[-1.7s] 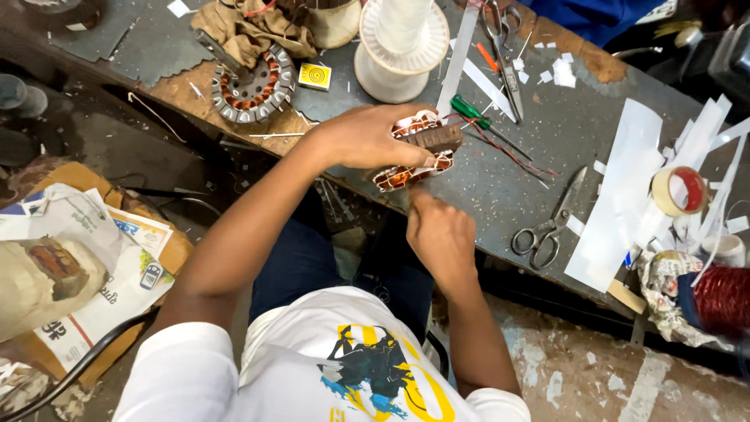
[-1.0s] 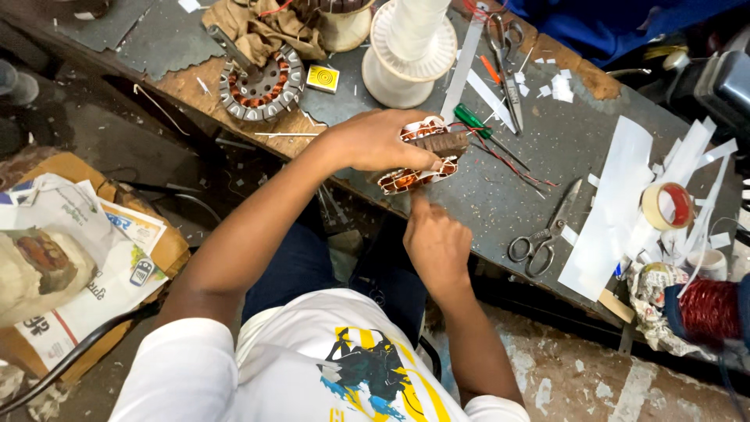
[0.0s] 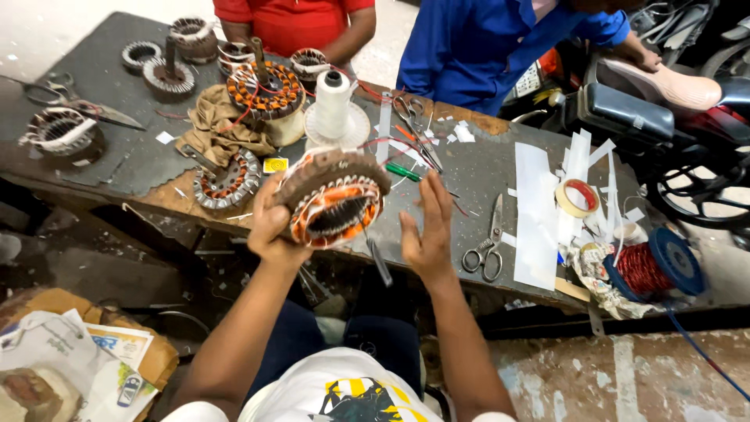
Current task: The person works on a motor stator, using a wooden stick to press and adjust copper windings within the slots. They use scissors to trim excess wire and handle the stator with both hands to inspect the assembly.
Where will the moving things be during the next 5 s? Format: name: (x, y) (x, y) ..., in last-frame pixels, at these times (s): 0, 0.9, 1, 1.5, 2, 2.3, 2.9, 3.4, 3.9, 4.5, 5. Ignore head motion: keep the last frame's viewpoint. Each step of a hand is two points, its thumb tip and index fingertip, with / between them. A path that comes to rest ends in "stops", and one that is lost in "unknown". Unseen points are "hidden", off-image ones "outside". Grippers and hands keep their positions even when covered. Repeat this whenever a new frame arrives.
copper-wound stator with brown core and white lacing: (333, 197) (325, 220) (326, 221) (329, 223) (328, 221) (328, 222) (324, 220) (323, 217) (330, 209) (329, 211) (323, 211)
thin stick tool: (379, 260) (346, 272) (340, 265) (352, 259) (346, 255) (339, 253) (348, 256) (337, 246) (333, 251) (343, 256) (333, 252)
left hand: (276, 217)/(302, 171) (329, 219)/(321, 209) (329, 223)/(319, 212) (323, 258)/(311, 199) (324, 251)/(312, 203) (324, 254)/(313, 207) (320, 255)/(315, 207) (312, 254)/(306, 201) (328, 225)/(310, 192) (317, 236)/(310, 199) (322, 234)/(313, 193)
right hand: (401, 214)/(425, 181) (330, 316)/(322, 309) (345, 291)/(349, 271) (359, 277)/(355, 258) (355, 275)/(347, 252) (350, 274)/(342, 253) (360, 273)/(353, 255) (351, 267)/(340, 242) (342, 271)/(338, 252) (353, 272)/(348, 257) (345, 270)/(336, 251)

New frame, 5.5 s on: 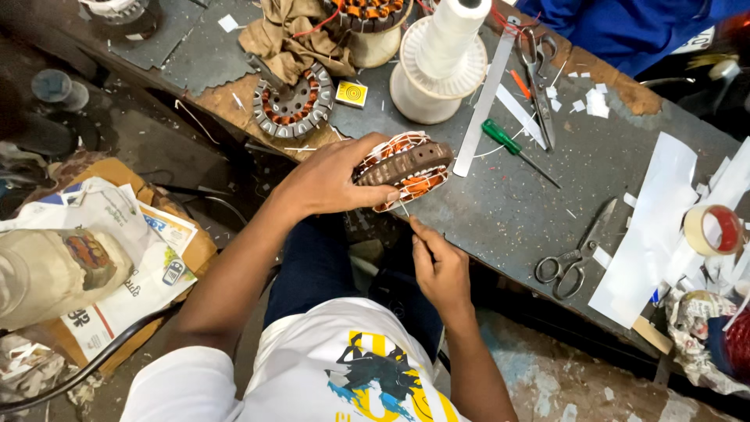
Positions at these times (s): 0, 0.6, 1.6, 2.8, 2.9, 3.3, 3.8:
copper-wound stator with brown core and white lacing: (403, 169) (403, 169) (403, 170) (423, 168) (423, 170) (422, 169) (429, 171)
thin stick tool: (409, 216) (397, 206) (410, 214) (413, 209) (410, 213) (422, 215) (418, 206)
left hand: (393, 199)/(390, 149) (389, 197)/(393, 147) (393, 208)/(400, 142) (404, 195)/(414, 134) (407, 194)/(415, 137) (405, 189)/(412, 134) (410, 196)/(418, 141)
right hand: (417, 240)/(416, 222) (401, 232)/(401, 200) (416, 234)/(412, 212) (417, 235)/(415, 204) (416, 235)/(413, 218) (429, 241)/(429, 220) (418, 233)/(419, 216)

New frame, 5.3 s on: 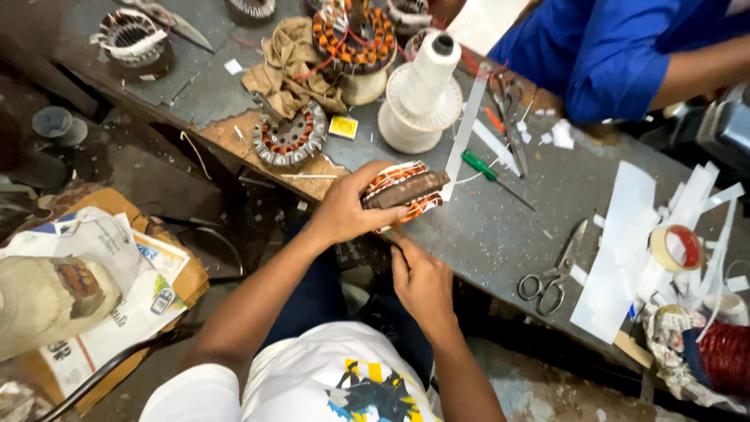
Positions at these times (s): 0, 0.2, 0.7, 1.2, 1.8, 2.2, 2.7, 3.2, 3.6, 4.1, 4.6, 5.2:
thin stick tool: (388, 233) (384, 239) (396, 241) (391, 232) (399, 235) (396, 234) (409, 237) (407, 230) (407, 234) (401, 228) (415, 231) (408, 221)
left hand: (398, 215)/(396, 169) (398, 213)/(396, 163) (393, 218)/(389, 168) (398, 212)/(391, 164) (401, 215)/(392, 160) (406, 213)/(395, 163) (407, 215)/(400, 166) (420, 210)/(409, 165) (422, 204)/(419, 157) (419, 205)/(423, 161) (425, 203)/(425, 161) (424, 199)/(425, 158)
right hand: (395, 250)/(394, 232) (390, 258)/(390, 236) (403, 266)/(402, 246) (394, 254)/(393, 229) (405, 259)/(404, 237) (400, 251)/(396, 234) (415, 258)/(414, 239) (410, 251)/(408, 232) (411, 256)/(412, 237) (403, 251)/(404, 231) (418, 258)/(419, 235) (407, 245)/(409, 223)

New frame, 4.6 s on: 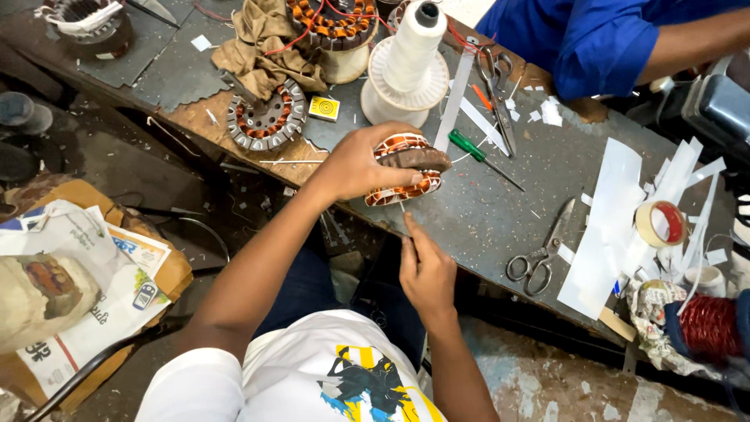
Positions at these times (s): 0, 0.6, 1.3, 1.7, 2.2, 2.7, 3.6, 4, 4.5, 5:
copper-wound stator with brown core and white lacing: (405, 166) (406, 165) (408, 166) (404, 165) (403, 163) (401, 164) (401, 164) (388, 170) (392, 168) (396, 163)
thin stick tool: (404, 212) (397, 202) (400, 215) (406, 210) (399, 197) (407, 206) (401, 204) (393, 213) stops
left hand: (414, 183)/(414, 138) (413, 179)/(414, 134) (418, 180)/(415, 133) (418, 180)/(413, 134) (417, 176)/(413, 132) (415, 179)/(412, 136) (418, 174)/(410, 130) (414, 174)/(395, 130) (417, 172)/(395, 133) (397, 164)/(390, 138)
right hand: (408, 240)/(408, 217) (395, 227)/(398, 204) (402, 236)/(405, 211) (409, 237)/(409, 212) (406, 223)/(402, 197) (412, 235)/(409, 210) (401, 227)/(400, 204) (396, 238)/(397, 214) stops

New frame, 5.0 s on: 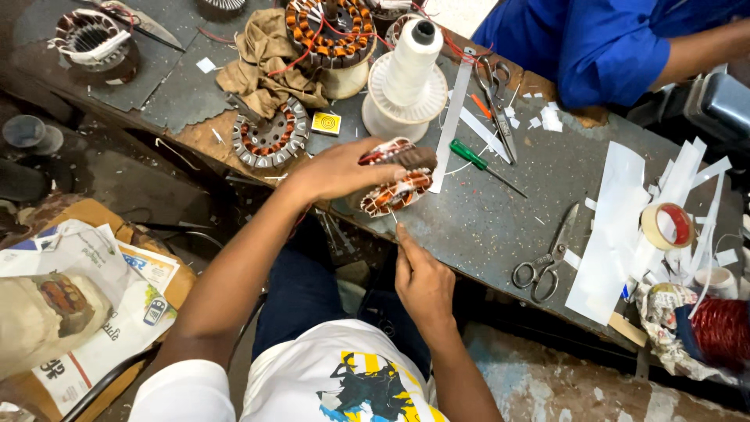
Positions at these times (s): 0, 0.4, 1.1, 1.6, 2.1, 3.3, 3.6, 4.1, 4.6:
copper-wound stator with brown core and white lacing: (396, 175) (397, 178) (399, 182) (398, 181) (396, 179) (397, 179) (397, 177) (389, 185) (382, 184)
left hand: (397, 176)/(390, 150) (396, 187)/(389, 149) (398, 193)/(385, 146) (399, 195)/(387, 145) (399, 193)/(390, 146) (398, 190)/(394, 154) (387, 188)/(391, 151) (369, 206)/(372, 168) (373, 191)/(371, 163)
right hand: (401, 249)/(401, 225) (406, 248)/(406, 225) (407, 249)/(406, 226) (402, 246)/(400, 222) (408, 249)/(403, 222) (407, 241)/(401, 214) (413, 241)/(406, 218) (404, 236)/(402, 216) (389, 244)/(389, 240)

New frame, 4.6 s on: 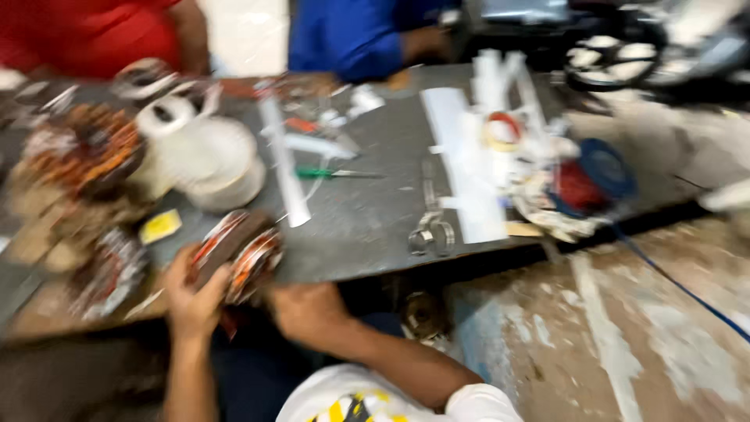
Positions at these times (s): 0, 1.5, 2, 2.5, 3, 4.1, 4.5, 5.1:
copper-wound stator with brown core and white lacing: (234, 256) (215, 261) (213, 260) (211, 260) (210, 260) (207, 262) (218, 264) (218, 261)
left hand: (228, 268)/(211, 244) (215, 273)/(201, 253) (211, 271)/(199, 251) (208, 271)/(196, 249) (210, 272)/(199, 252) (218, 301)/(178, 234) (224, 305)/(192, 233) (213, 305)/(197, 233)
right hand: (279, 301)/(276, 297) (280, 305)/(263, 289) (280, 301)/(265, 284) (265, 300)/(246, 278) (273, 303)/(257, 288) (282, 294)/(264, 277) stops

